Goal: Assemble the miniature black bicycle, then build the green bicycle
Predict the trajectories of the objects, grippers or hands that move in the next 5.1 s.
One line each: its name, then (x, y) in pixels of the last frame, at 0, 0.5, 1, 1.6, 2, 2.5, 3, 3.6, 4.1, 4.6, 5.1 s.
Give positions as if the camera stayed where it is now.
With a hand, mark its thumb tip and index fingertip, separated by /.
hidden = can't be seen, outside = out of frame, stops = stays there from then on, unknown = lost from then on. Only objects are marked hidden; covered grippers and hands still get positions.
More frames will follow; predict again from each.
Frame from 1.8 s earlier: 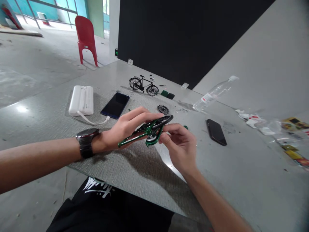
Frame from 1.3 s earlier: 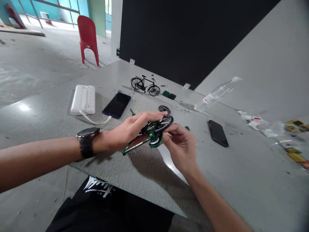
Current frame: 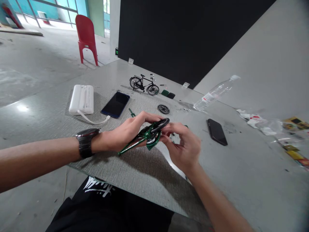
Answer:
green miniature bicycle frame: (145, 137) (146, 137) (146, 138) (148, 138) (149, 136) (146, 125) (145, 129) (145, 131) (146, 135) stops
black spoked miniature wheel: (159, 126) (159, 127) (159, 126) (158, 124) (158, 121) (162, 119) (165, 124) (165, 125) (165, 128) (166, 127) (165, 125)
left hand: (153, 144)/(160, 121) (152, 144)/(162, 122) (152, 141)/(162, 123) (151, 136)/(160, 121) (151, 135)/(160, 119) (153, 129)/(161, 117) (156, 135)/(164, 121) (156, 135)/(165, 122) (154, 137)/(167, 121) (157, 135)/(167, 122) (157, 135)/(157, 120)
right hand: (159, 134)/(160, 130) (157, 134)/(163, 131) (156, 134)/(161, 134) (157, 128)/(156, 134) (159, 127)/(159, 133) (159, 131)/(172, 119) (161, 133)/(181, 122) (163, 133)/(166, 129) (165, 134)/(167, 130) (165, 134)/(166, 130) (163, 133)/(171, 129)

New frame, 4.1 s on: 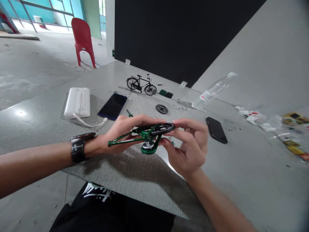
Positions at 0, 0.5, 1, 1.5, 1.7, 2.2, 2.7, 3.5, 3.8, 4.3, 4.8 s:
green miniature bicycle frame: (142, 137) (142, 135) (142, 135) (144, 133) (143, 132) (144, 133) (143, 151) (143, 154) (147, 143) (147, 120) (143, 123)
black spoked miniature wheel: (162, 129) (163, 127) (162, 126) (161, 122) (160, 122) (161, 122) (161, 139) (161, 142) (160, 131) (161, 121) (160, 123)
left hand: (152, 139)/(164, 122) (154, 137)/(164, 122) (154, 136)/(154, 121) (152, 135)/(155, 119) (151, 134)/(154, 119) (151, 139)/(155, 123) (146, 141)/(162, 139) (145, 148)/(148, 155) (147, 135)/(158, 130) (160, 129)/(155, 124) (156, 134)/(155, 127)
right hand: (162, 135)/(164, 131) (162, 135)/(163, 131) (161, 134)/(168, 130) (162, 131)/(159, 132) (162, 130)/(159, 133) (161, 132)/(176, 117) (168, 138)/(168, 135) (159, 139)/(172, 125) (158, 135)/(168, 119) (157, 131)/(161, 132) (154, 134)/(158, 136)

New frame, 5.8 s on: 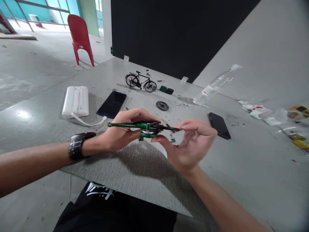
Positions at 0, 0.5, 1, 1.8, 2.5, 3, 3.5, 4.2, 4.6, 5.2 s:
green miniature bicycle frame: (140, 128) (142, 129) (141, 133) (142, 131) (142, 132) (144, 135) (147, 136) (147, 134) (149, 134) (145, 130)
black spoked miniature wheel: (166, 128) (166, 133) (167, 137) (170, 137) (169, 136) (167, 141) stops
left hand: (154, 131)/(158, 122) (153, 133)/(159, 123) (153, 136)/(159, 125) (154, 135)/(160, 123) (151, 135)/(163, 126) (152, 139)/(163, 129) (153, 136)/(163, 129) (153, 134)/(162, 130) (152, 131)/(161, 128) (156, 134)/(161, 127)
right hand: (152, 137)/(179, 126) (158, 132)/(164, 129) (162, 133)/(164, 132) (162, 136)/(164, 131) (160, 135)/(162, 130) (161, 138)/(158, 135) (161, 142)/(159, 135) (159, 140)/(159, 136) (158, 138)/(160, 132) (159, 135)/(161, 134)

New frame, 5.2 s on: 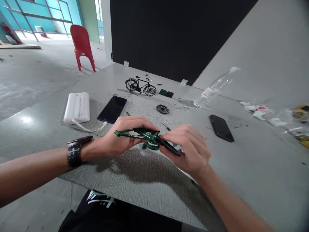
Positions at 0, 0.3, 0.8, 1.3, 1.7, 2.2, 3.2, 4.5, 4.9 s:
left hand: (155, 140)/(160, 132) (154, 142)/(159, 133) (154, 142)/(160, 130) (153, 143)/(161, 132) (154, 142)/(161, 132) (157, 140)/(160, 131) (152, 144)/(160, 129) (157, 135)/(155, 128) (157, 135)/(155, 128)
right hand: (159, 140)/(161, 140) (163, 140)/(161, 141) (161, 140)/(161, 138) (159, 141)/(160, 138) (160, 141)/(160, 138) (159, 141)/(158, 137) (160, 142)/(158, 140) (160, 137)/(157, 135) (159, 138)/(157, 135)

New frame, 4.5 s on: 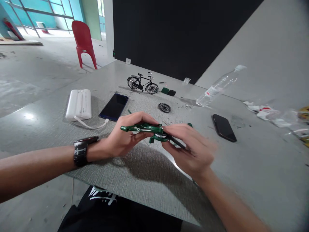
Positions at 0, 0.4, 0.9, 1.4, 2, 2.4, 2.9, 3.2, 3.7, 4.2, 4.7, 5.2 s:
green miniature bicycle frame: (148, 130) (150, 129) (151, 125) (147, 149) (142, 136) (141, 134) (140, 133) (141, 130) (141, 133) (141, 135) (143, 133) (146, 120)
black spoked miniature wheel: (174, 140) (172, 139) (174, 132) (175, 150) (173, 147) (173, 144) (173, 143) (173, 141) (172, 145) (173, 146) (174, 139) (171, 125)
left hand: (159, 133)/(157, 126) (160, 133)/(157, 126) (157, 130)/(158, 126) (154, 141)/(161, 132) (156, 135)/(154, 129) (156, 139)/(153, 129) (155, 138)/(154, 130) (154, 134)/(158, 127) (156, 135)/(163, 128) (154, 138)/(164, 129) (155, 136)/(161, 130) (158, 129)/(153, 119)
right hand: (162, 136)/(160, 133) (162, 137)/(159, 133) (161, 133)/(160, 129) (170, 142)/(165, 138) (171, 141)/(163, 138) (175, 138)/(167, 138) (169, 139)/(166, 136) (167, 139)/(166, 135) (166, 140)/(165, 136) (166, 141)/(166, 136) (163, 138)/(164, 124) (159, 132)/(158, 121)

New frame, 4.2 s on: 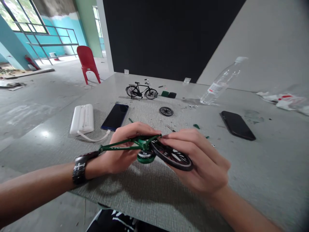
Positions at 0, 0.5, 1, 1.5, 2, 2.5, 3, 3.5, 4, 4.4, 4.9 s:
green miniature bicycle frame: (137, 144) (140, 142) (144, 128) (146, 125) (144, 125) (143, 124) (141, 132) (141, 147) (142, 135) (142, 142) (137, 156)
black spoked miniature wheel: (172, 154) (173, 146) (169, 131) (164, 130) (161, 128) (162, 129) (168, 137) (168, 146) (171, 137) (172, 137) (175, 144)
left hand: (152, 147)/(160, 136) (153, 144)/(159, 137) (157, 136)/(151, 126) (158, 133)/(150, 127) (156, 131)/(151, 132) (155, 132)/(150, 130) (155, 145)/(151, 133) (147, 149)/(155, 142) (153, 143)/(150, 135) (152, 150)/(152, 141) (146, 162)/(149, 151)
right hand: (165, 149)/(162, 144) (163, 145)/(158, 131) (158, 139)/(154, 128) (154, 140)/(156, 134) (160, 129)/(155, 128) (157, 138)/(168, 117) (160, 144)/(170, 128) (167, 139)/(168, 138) (165, 142)/(169, 146) (164, 141)/(160, 151) (165, 151)/(158, 159)

